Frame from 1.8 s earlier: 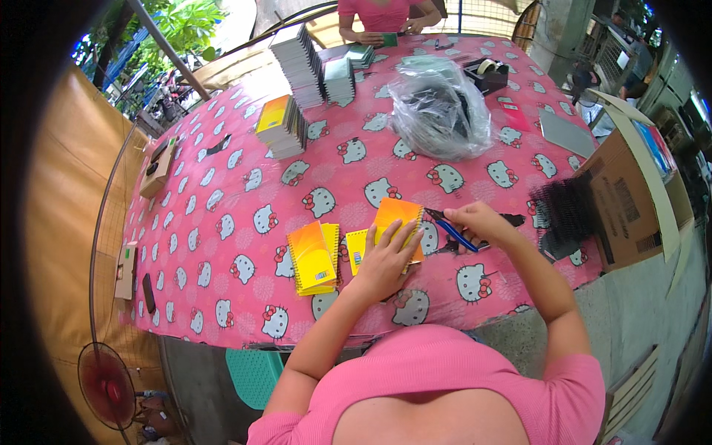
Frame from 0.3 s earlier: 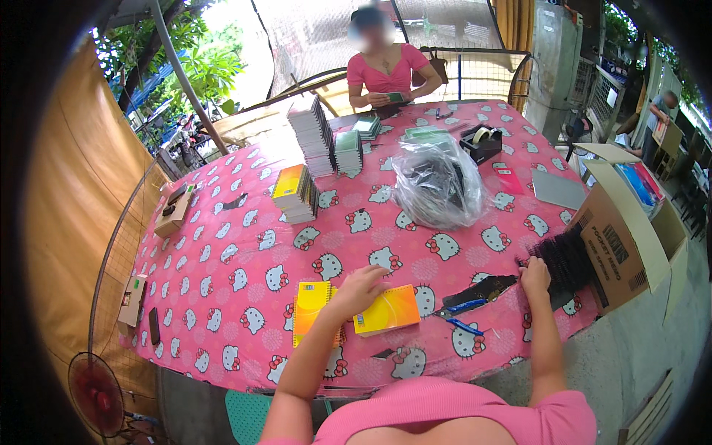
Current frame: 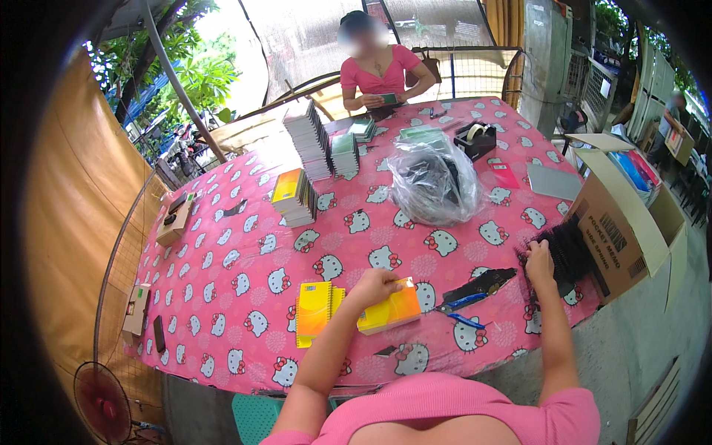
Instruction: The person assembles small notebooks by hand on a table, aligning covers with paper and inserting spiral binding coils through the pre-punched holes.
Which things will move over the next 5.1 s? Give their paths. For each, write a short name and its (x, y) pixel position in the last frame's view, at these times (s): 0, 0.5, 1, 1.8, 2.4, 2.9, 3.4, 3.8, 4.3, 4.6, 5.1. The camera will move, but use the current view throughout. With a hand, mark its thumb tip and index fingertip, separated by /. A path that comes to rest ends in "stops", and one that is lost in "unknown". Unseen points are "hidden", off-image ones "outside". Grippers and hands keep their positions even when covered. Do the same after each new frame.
yellow-orange pocket notebook: (387, 303) (377, 298) (377, 297) (376, 295) (377, 296) (378, 296) (382, 298) (388, 293) (385, 290) (384, 289) (374, 291)
black spiral binding coil: (523, 259) (422, 290) (424, 287) (414, 286) (409, 288) (408, 291) (406, 294) (404, 288) (396, 285) (395, 285) (379, 287)
left hand: (400, 288)/(395, 282) (400, 298)/(400, 289) (404, 293)/(400, 284) (400, 295)/(396, 284) (399, 297)/(393, 288) (399, 299)/(393, 284) (403, 302)/(395, 288) (404, 295)/(397, 266) (392, 290)/(384, 264) (385, 291)/(377, 278) (378, 293)/(369, 280)
right hand: (525, 250)/(530, 248) (420, 286)/(419, 280) (413, 294)/(415, 289) (412, 289)/(416, 280) (408, 290)/(413, 283) (407, 289)/(413, 287) (415, 305)/(417, 291) (409, 304)/(418, 294) (402, 302)/(407, 289) (397, 299)/(403, 283) (392, 305)/(394, 288)

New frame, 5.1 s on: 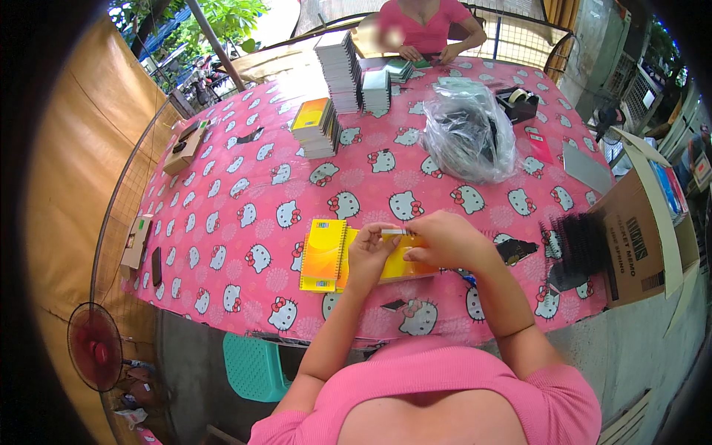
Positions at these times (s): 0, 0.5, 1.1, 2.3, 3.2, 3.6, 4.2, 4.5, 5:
blue-handled cutting pliers: (465, 275) (465, 275) (470, 271) (474, 252) (466, 238) (469, 232) (468, 250) (469, 232) (466, 248)
yellow-orange pocket notebook: (398, 236) (397, 233) (410, 211) (415, 251) stops
black spiral binding coil: (404, 233) (397, 227) (418, 208) (433, 251) (428, 259) stops
left hand: (401, 239)/(394, 223) (394, 237)/(391, 220) (406, 236)/(398, 228) (435, 301)/(439, 249) (421, 289)/(437, 249) stops
right hand: (415, 255)/(419, 237) (405, 254)/(413, 234) (469, 275)/(474, 255) (466, 260)/(470, 242) (459, 247)/(475, 233) (464, 241)/(477, 226) (459, 251)/(471, 253) (462, 242)/(476, 227) (456, 243)/(466, 251)

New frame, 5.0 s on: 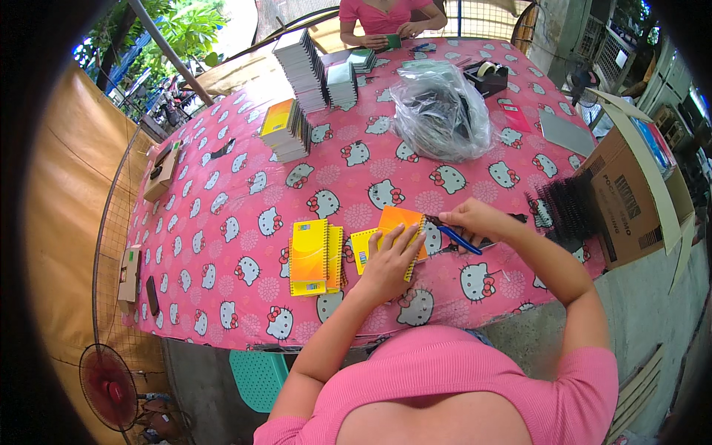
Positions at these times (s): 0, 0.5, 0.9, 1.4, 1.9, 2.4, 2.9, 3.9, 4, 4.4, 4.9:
blue-handled cutting pliers: (451, 230) (457, 278) stops
yellow-orange pocket notebook: (398, 239) (337, 218) (308, 261) (312, 258) (315, 256) (314, 260) (317, 257) (317, 251) (318, 248) (299, 277) (289, 291)
small stack of yellow spiral notebooks: (316, 259) (316, 259) (316, 259) (316, 255) (318, 251) (315, 253) (320, 249) (299, 271) (297, 269) (260, 280) (246, 283)
left hand: (411, 274)/(423, 234) (312, 214)/(312, 204) (287, 266)/(285, 268) (305, 259)/(292, 253) (306, 260)/(302, 255) (305, 262)/(302, 256) (305, 261)/(302, 254) (307, 242)/(310, 249) (313, 240)/(319, 249) (295, 285)/(284, 247) (291, 298)/(266, 245)
right hand: (440, 226)/(452, 233) (450, 263)/(456, 239) (473, 249)/(480, 238) (387, 196)/(373, 188) (379, 217)/(358, 217) (397, 235)/(385, 237) (459, 69)/(453, 62) (326, 254)/(337, 247) (325, 248)/(331, 245) (300, 289)/(314, 251) (290, 295)/(311, 245)

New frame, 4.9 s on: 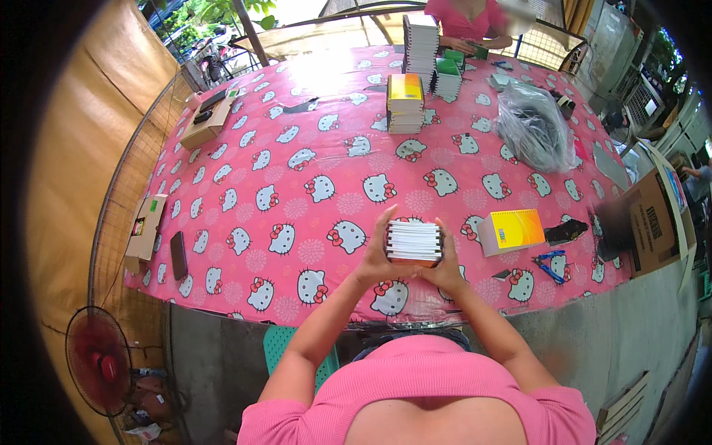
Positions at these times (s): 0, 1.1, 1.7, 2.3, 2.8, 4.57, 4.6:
yellow-orange pocket notebook: (413, 261) (405, 144) (403, 72) (401, 84) (406, 84) (344, 54) (345, 53)
small stack of yellow spiral notebooks: (414, 243) (407, 133) (405, 78) (400, 96) (407, 96) (346, 67) (347, 66)
tall stack of yellow spiral notebooks: (405, 103) (405, 103) (405, 103) (405, 103) (409, 117) (351, 91) (352, 90)
left hand: (420, 269)/(397, 209) (383, 137)/(374, 119) (406, 78)/(404, 82) (398, 93)/(390, 97) (411, 118)/(385, 104) (356, 105)/(346, 94) (358, 105)/(347, 94)
right hand: (411, 266)/(438, 218) (446, 153)/(429, 132) (411, 45)/(412, 61) (418, 49)/(407, 67) (434, 68)/(412, 85) (410, 125)/(410, 115) (415, 129)/(415, 120)

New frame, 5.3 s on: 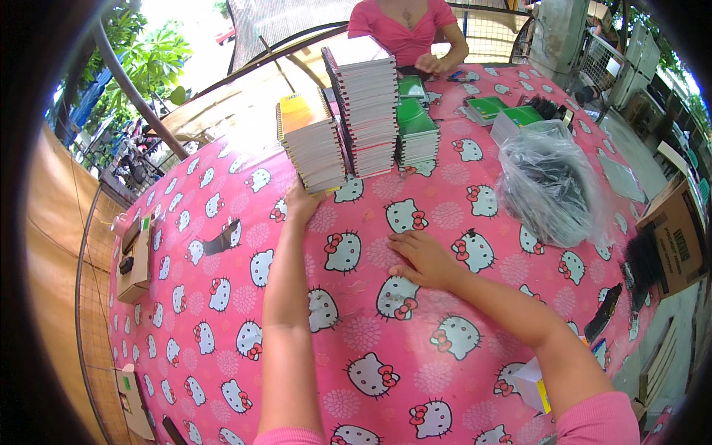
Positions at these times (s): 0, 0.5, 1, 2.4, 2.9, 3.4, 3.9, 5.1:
left hand: (328, 193)/(305, 173) (323, 191)/(302, 176) (321, 189)/(302, 173) (311, 192)/(302, 177) (325, 197)/(308, 175) (382, 338)/(376, 318) outside (509, 438)/(497, 434)
right hand: (389, 273)/(390, 244) (390, 271)/(392, 248) (329, 190)/(339, 174) (334, 183)/(345, 178) (350, 182)/(358, 177) (514, 414)/(506, 386) outside (541, 424)/(543, 415)

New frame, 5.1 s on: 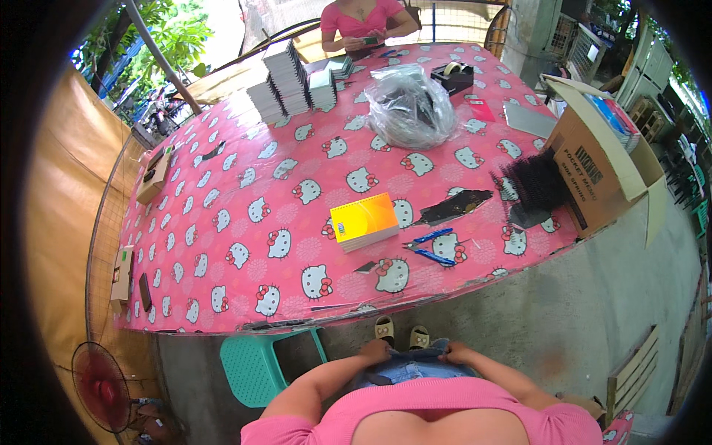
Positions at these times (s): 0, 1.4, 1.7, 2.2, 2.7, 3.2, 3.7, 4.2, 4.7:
black spiral binding coil: hidden (506, 190) (497, 192) (406, 193) (403, 192) (395, 196) (386, 196) (384, 202) (371, 203)
left hand: (394, 358)/(386, 352) (374, 194)/(371, 185) (374, 204)/(369, 204) (377, 203)/(374, 196) (377, 203)/(370, 195) (378, 205)/(371, 197) (376, 207)/(370, 197) (380, 208)/(369, 194) (375, 210)/(353, 176)
right hand: (435, 360)/(444, 354) (503, 199)/(508, 195) (498, 196)/(498, 194) (402, 197)/(398, 187) (399, 198)/(393, 190) (389, 196)/(393, 191) (398, 184)/(403, 185) (393, 214)/(396, 206) (378, 214)/(382, 208)

